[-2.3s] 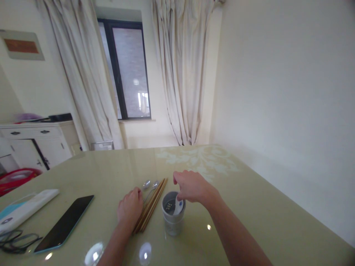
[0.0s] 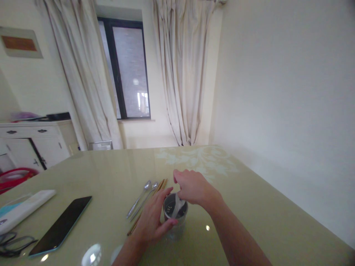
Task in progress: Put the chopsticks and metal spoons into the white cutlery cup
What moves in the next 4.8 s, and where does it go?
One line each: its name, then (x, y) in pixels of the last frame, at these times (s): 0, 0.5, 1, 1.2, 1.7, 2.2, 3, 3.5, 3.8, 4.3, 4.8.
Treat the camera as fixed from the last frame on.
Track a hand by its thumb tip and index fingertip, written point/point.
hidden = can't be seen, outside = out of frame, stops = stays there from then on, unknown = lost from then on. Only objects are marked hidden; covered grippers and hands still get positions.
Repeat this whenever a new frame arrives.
white cutlery cup: (175, 216) (176, 216) (175, 219) (175, 219) (175, 219) (175, 207) (176, 199) (178, 199) (179, 197) (182, 196) (176, 213)
white ceramic spoon: (177, 206) (175, 181) (153, 182) (140, 179) (129, 193) (134, 192) (135, 193) (135, 193) (135, 193) (128, 199) (128, 199)
left hand: (174, 220)/(172, 190) (170, 219)/(169, 187) (149, 185)/(151, 185) (139, 180)/(142, 186) (130, 189)/(132, 193) (129, 190)/(131, 195) (131, 190)/(131, 195) (131, 191)/(131, 195) (131, 191)/(131, 194) (149, 189)/(149, 191) (156, 201)/(156, 204)
right hand: (182, 191)/(177, 182) (178, 168)/(175, 165) (155, 176)/(157, 178) (163, 170)/(166, 170) (189, 204)/(178, 187) (168, 215)/(173, 186) (171, 202)/(180, 179) (173, 201)/(181, 178) (174, 200)/(183, 177) (175, 197)/(188, 173) (171, 230)/(173, 193)

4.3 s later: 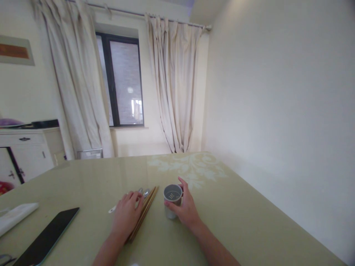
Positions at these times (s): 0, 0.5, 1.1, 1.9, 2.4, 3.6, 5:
white cutlery cup: (172, 201) (167, 218) (167, 222) (170, 223) stops
wooden chopstick: hidden hidden (156, 200) (173, 192) (184, 188) (175, 198) (173, 197)
left hand: (140, 197)/(141, 199) (148, 209)/(147, 212) (152, 205)/(151, 210) (160, 203)/(163, 199) (160, 206)/(161, 195) (148, 206)/(151, 205) (159, 200)/(158, 205)
right hand: (166, 202)/(179, 179) (161, 234)/(164, 198) (167, 237)/(164, 202) (178, 187)/(173, 190) (195, 178)/(191, 183) (176, 190)/(173, 188) (180, 185)/(173, 192)

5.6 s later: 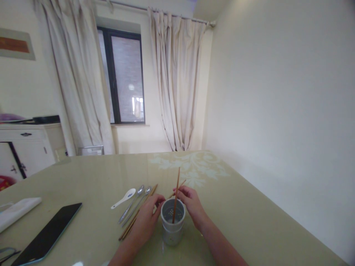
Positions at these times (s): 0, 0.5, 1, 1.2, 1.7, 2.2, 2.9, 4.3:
wooden chopstick: (169, 197) (207, 182) (191, 189) (185, 189) (179, 194) (176, 196) (176, 196) hidden
wooden chopstick: hidden hidden hidden hidden hidden (168, 200) (196, 190) (175, 202)
left hand: (164, 202)/(166, 204) (147, 198)/(149, 199) (146, 204)/(147, 205) (146, 204)/(147, 207) (147, 207)/(148, 210) (164, 204)/(163, 210) (146, 209)/(147, 211) (155, 202)/(157, 203)
right hand: (175, 189)/(173, 192) (220, 173)/(217, 174) (197, 177)/(197, 171) (185, 183)/(185, 183) (178, 191)/(179, 197) (174, 192)/(171, 198) (209, 176)/(203, 178) (176, 193)/(175, 195)

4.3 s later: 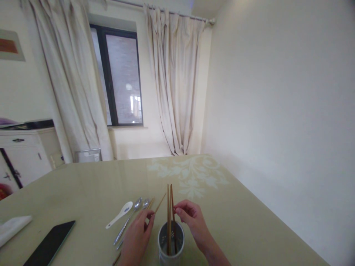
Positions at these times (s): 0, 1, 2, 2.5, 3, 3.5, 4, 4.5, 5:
wooden chopstick: (155, 213) (203, 194) (180, 217) (175, 217) (176, 216) (176, 216) (176, 216) hidden hidden
wooden chopstick: hidden hidden (150, 211) (152, 209) (168, 216) (207, 196) (187, 209) (178, 215) (174, 213)
wooden chopstick: hidden hidden hidden hidden (134, 229) (146, 211) (147, 216) (150, 212) (162, 208)
left hand: (154, 215)/(155, 215) (143, 218)/(147, 215) (147, 215)/(148, 219) (149, 216)/(153, 210) (165, 219)/(170, 216) (142, 213)/(146, 211) (143, 218)/(146, 221) (147, 212)/(150, 214) (160, 214)/(162, 210)
right hand: (175, 209)/(174, 209) (211, 188)/(210, 186) (181, 206)/(180, 208) (178, 208)/(175, 203) (172, 208)/(170, 213) (216, 186)/(212, 187) (188, 199)/(187, 195) (178, 205)/(173, 206) (175, 203)/(172, 209)

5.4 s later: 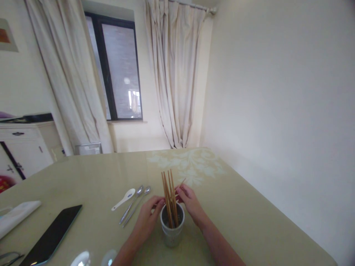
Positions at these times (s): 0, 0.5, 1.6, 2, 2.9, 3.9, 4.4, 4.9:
white cutlery cup: (172, 225) (172, 225) (172, 225) (172, 225) hidden (169, 198) stops
large metal spoon: (132, 203) (132, 203) (132, 203) (132, 203) (132, 203) (132, 203) (132, 203) (139, 194)
slender metal spoon: (137, 205) (145, 192) (150, 196) (150, 197) (204, 191) (179, 191) (182, 190) (181, 188)
wooden chopstick: (173, 194) (204, 180) (176, 196) (178, 196) (180, 178) stops
left hand: (164, 200)/(168, 201) (142, 201)/(143, 198) (146, 199)/(148, 199) (146, 199)/(149, 201) unknown
right hand: (177, 187)/(175, 191) (213, 172)/(213, 167) (177, 188)/(171, 193) (175, 189)/(171, 197) (213, 173)/(212, 176) (180, 181)/(181, 174) (183, 180)/(178, 186) unknown

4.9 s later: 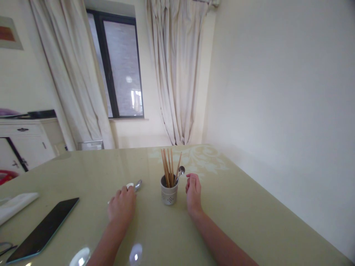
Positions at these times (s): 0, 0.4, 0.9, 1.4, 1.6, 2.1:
white cutlery cup: (169, 191) (169, 191) (169, 191) (169, 191) (171, 191) (170, 199)
large metal spoon: (136, 188) (141, 186) (165, 192) (189, 172) (180, 176) (172, 184)
left hand: (131, 193)/(132, 194) (137, 189)/(139, 192) (162, 197)/(168, 191) (160, 192)/(165, 184) (163, 194)/(167, 184) (165, 194)/(168, 191)

